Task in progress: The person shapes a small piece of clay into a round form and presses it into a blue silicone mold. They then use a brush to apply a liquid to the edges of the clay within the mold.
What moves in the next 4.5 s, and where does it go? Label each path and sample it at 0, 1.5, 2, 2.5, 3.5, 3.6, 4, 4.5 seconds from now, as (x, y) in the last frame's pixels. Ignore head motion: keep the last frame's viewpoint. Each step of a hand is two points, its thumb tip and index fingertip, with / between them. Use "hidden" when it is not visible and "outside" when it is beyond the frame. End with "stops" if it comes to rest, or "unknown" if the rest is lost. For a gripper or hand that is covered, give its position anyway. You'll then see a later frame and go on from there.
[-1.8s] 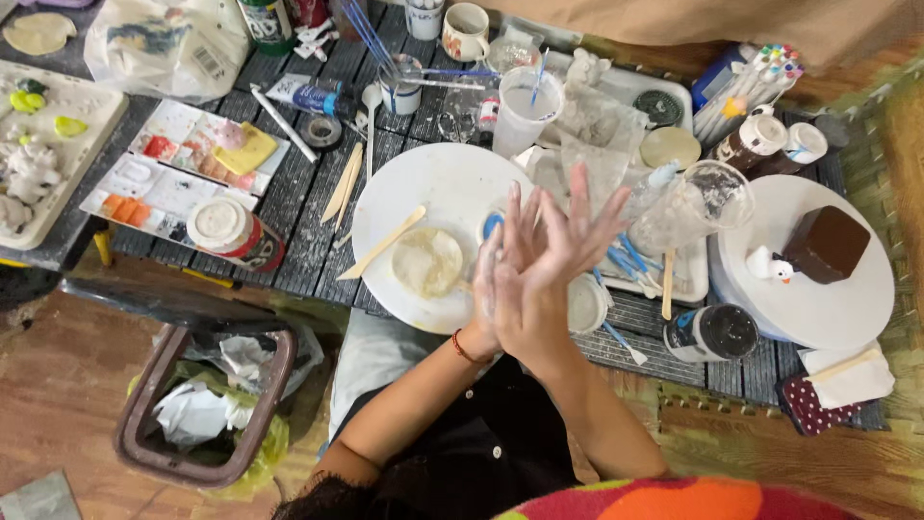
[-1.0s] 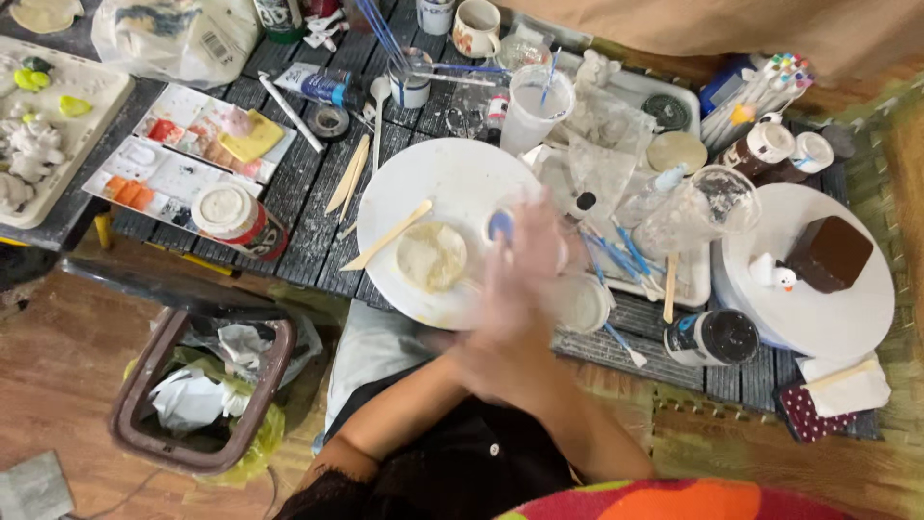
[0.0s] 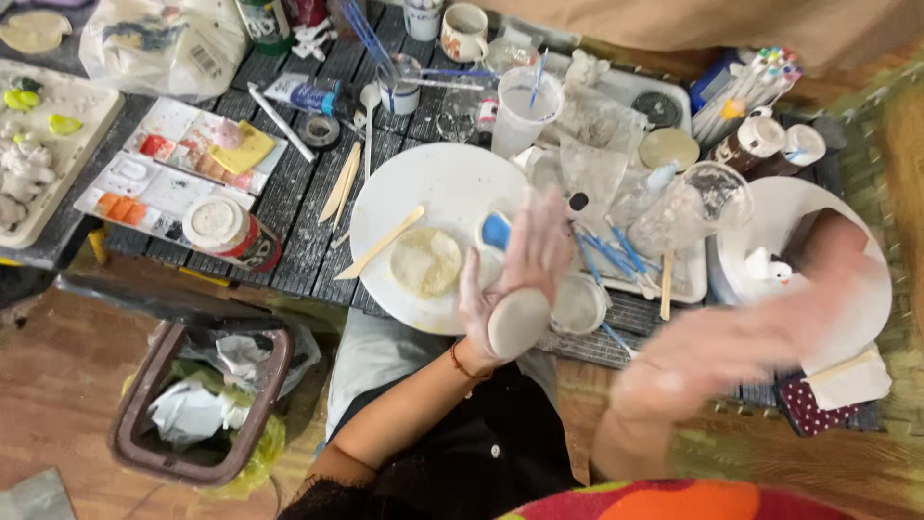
gray clay disc: (517, 322) (507, 333) (501, 318) (511, 314) (531, 307) (550, 292) (531, 312) (521, 308)
left hand: (468, 241)/(537, 187) (456, 247)/(535, 205) (469, 237)/(551, 204) (502, 241)/(528, 208) (441, 223)/(500, 185) (440, 240)/(473, 174) (504, 238)/(569, 204) (497, 232)/(554, 215)
right hand: (664, 293)/(719, 217) (556, 271)/(580, 208) (537, 265)/(562, 204) (490, 254)/(521, 200) (522, 314)/(544, 275) (545, 295)/(578, 254) (673, 292)/(675, 252) (601, 254)/(600, 192)

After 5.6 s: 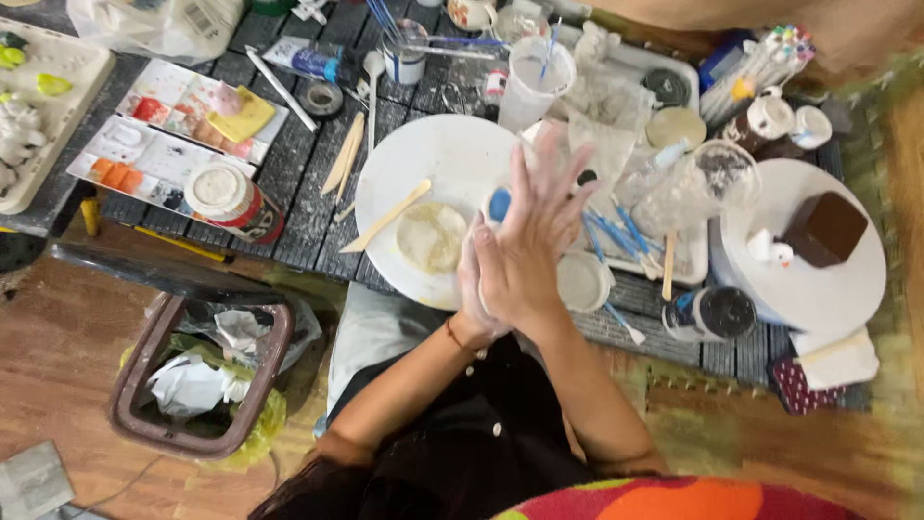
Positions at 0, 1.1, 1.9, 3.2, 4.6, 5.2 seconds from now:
gray clay disc: hidden (501, 292) (601, 214) (555, 228) (577, 310) (536, 300)
blue and white peanut-shaped mold: (500, 207) (500, 207) (550, 227) (536, 245) (548, 213) (548, 213)
left hand: (478, 232)/(530, 200) (470, 213)/(541, 197) (588, 272)/(537, 179) (542, 295)/(530, 193) (391, 233)/(415, 145) (415, 198)/(422, 137)
right hand: (482, 234)/(540, 156) (522, 257)/(522, 178) (618, 205)/(627, 196) (571, 217)/(569, 210) (612, 306)/(613, 283) (558, 281)/(540, 271)

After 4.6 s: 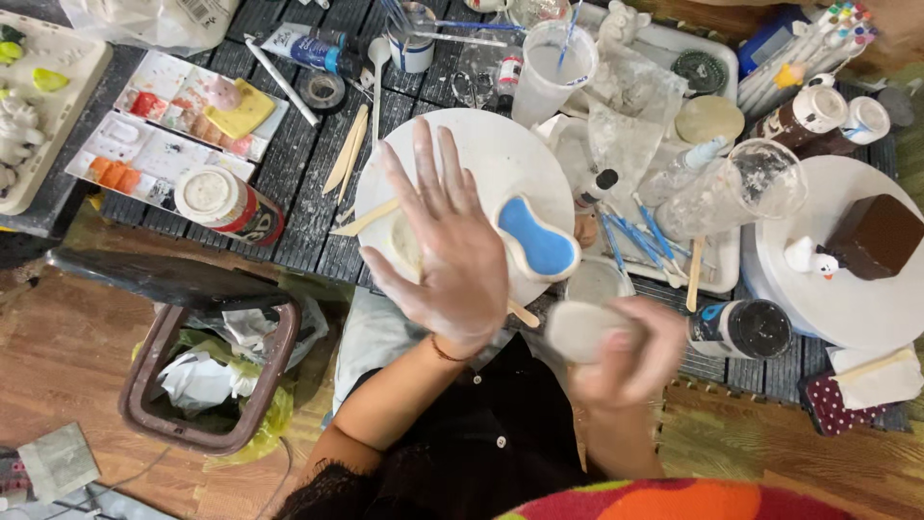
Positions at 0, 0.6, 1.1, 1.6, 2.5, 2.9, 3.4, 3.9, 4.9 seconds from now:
gray clay disc: (585, 331) (540, 314) (532, 320) (551, 312) (634, 268) (625, 277) (620, 285) (624, 281) (611, 281)
blue and white peanut-shaped mold: (537, 238) (537, 238) (537, 238) (537, 238) (575, 264) (592, 287) (593, 302) (596, 308) (583, 300)
left hand: (369, 256)/(399, 145) (400, 210)/(410, 132) (454, 223)/(483, 141) (516, 244)/(523, 169) (568, 318)/(555, 229) (580, 335)/(570, 278) (585, 349)/(566, 283) (591, 360)/(573, 297) (584, 344)/(558, 281)
right hand: (625, 329)/(628, 301) (565, 294)/(547, 279) (551, 298)/(540, 283) (574, 284)/(554, 276) (639, 244)/(634, 237) (618, 255)/(617, 243) (612, 270)/(611, 255) (622, 257)/(620, 252) (620, 254)/(606, 252)

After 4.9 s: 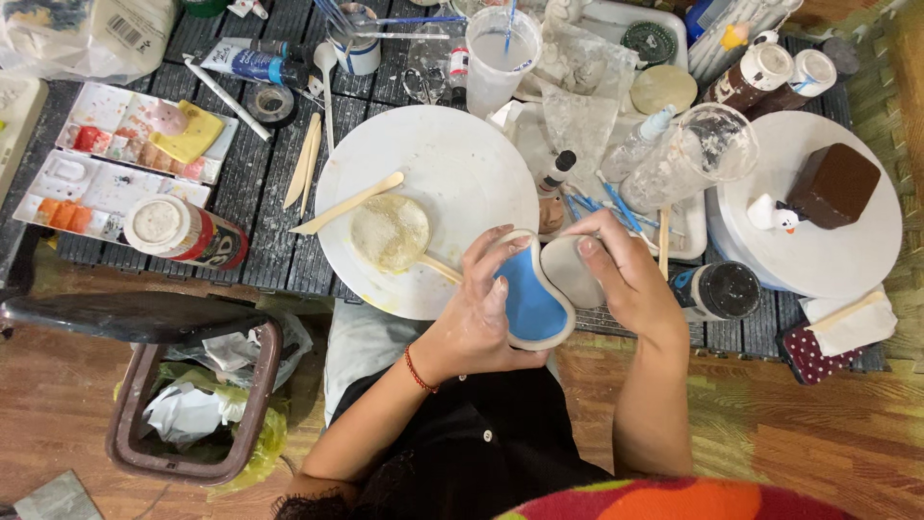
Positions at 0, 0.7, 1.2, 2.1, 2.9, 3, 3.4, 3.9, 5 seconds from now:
gray clay disc: (570, 270) (536, 231) (519, 217) (509, 208) (482, 260) (482, 260) (474, 265) (467, 274) (476, 267)
blue and white peanut-shaped mold: (531, 295) (508, 263) (495, 248) (495, 242) (450, 235) (445, 246) stops
left hand: (555, 335)/(508, 278) (532, 291)/(488, 230) (523, 291)/(466, 189) (517, 282)/(486, 178) (495, 310)/(470, 194) (484, 317)/(457, 196) (457, 313)/(437, 202) (453, 313)/(442, 197) (467, 311)/(465, 230)
right hand: (580, 241)/(569, 240) (545, 199)/(531, 198) (524, 191)/(517, 191) (508, 178)/(515, 181) (515, 292)/(527, 227) (506, 309)/(516, 224) (483, 314)/(488, 239) (468, 321)/(484, 250) (476, 321)/(497, 248)

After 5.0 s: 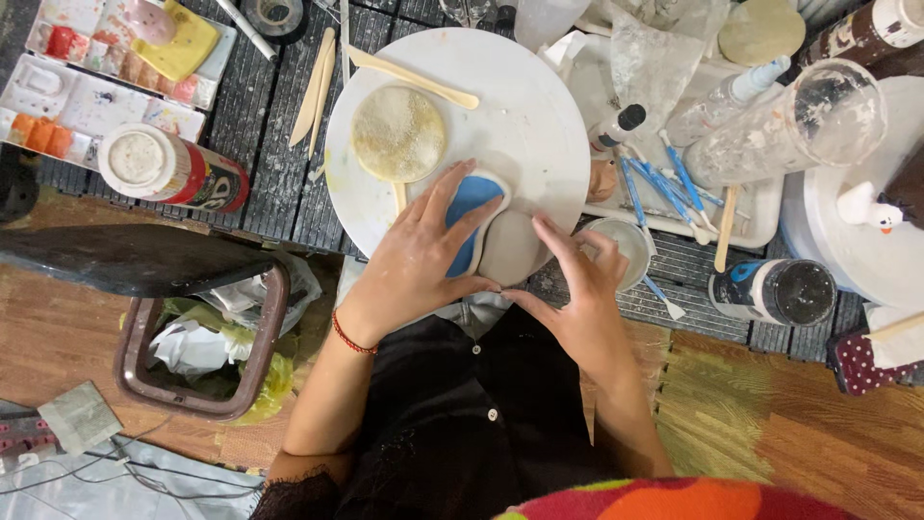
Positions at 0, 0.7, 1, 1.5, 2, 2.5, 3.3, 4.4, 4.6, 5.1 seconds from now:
blue and white peanut-shaped mold: (472, 217) (473, 229) (454, 231) (484, 231) (480, 224) (480, 225) (478, 226) (460, 201) (468, 196) (449, 191)
blue double-ended sculpting tool: hidden hidden hidden hidden (695, 183) (744, 201) (750, 225) (707, 172) (706, 181) (706, 181)
left hand: (493, 293)/(500, 199) (494, 289)/(498, 190) (408, 273)/(389, 184) (518, 291)/(501, 183) (486, 276)/(494, 185) (487, 270)/(490, 179) (485, 279)/(480, 157) (453, 201)/(466, 125) (446, 154)/(497, 131) (419, 136)/(505, 133)
right hand: (502, 302)/(536, 222) (532, 297)/(542, 225) (528, 309)/(551, 214) (662, 244)/(669, 218) (643, 216)/(661, 214) (717, 217)/(729, 217) (718, 204)/(719, 217) (703, 203)/(711, 202) (724, 212)/(727, 208) (743, 264)/(758, 250)

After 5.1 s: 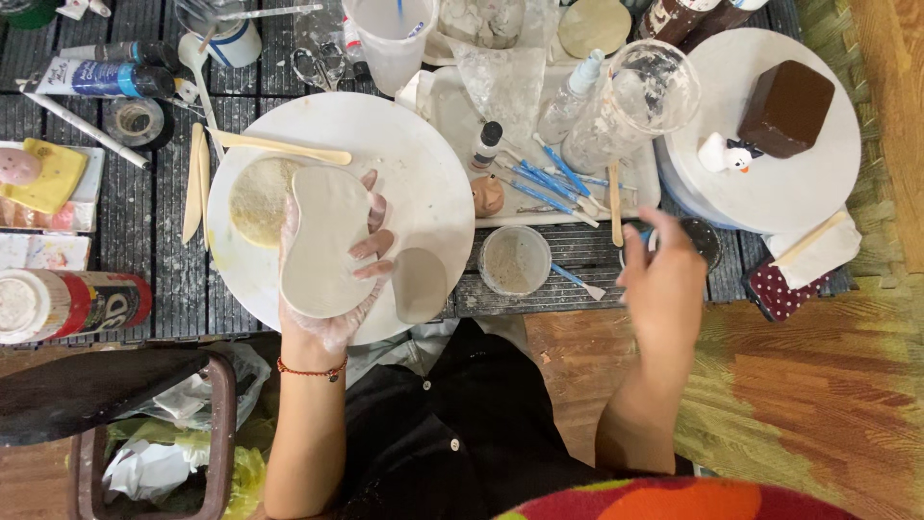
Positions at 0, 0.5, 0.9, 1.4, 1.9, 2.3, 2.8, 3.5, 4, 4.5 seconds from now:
blue and white peanut-shaped mold: (328, 243) (340, 246) (355, 251) (359, 248) (366, 261) (363, 269) (369, 259) (374, 263) stops
blue brush tool with flat white tip: (575, 279) (575, 279) (570, 275) (609, 228) outside outside (457, 212) (407, 202) (399, 175) (409, 214)
left hand: (285, 198)/(368, 176) (309, 215)/(358, 192) (332, 221)/(343, 198) (338, 223)/(332, 194) (343, 234)/(331, 197) (340, 241)/(341, 204) (350, 216)/(360, 181) (360, 220)/(369, 183) stops
right hand: (627, 235)/(639, 219) (587, 214)/(590, 201) (568, 278)/(579, 265) (615, 258)/(627, 242) outside outside (500, 178)/(492, 190) (435, 177)/(439, 187) (433, 156)/(436, 167) (443, 184)/(441, 193)

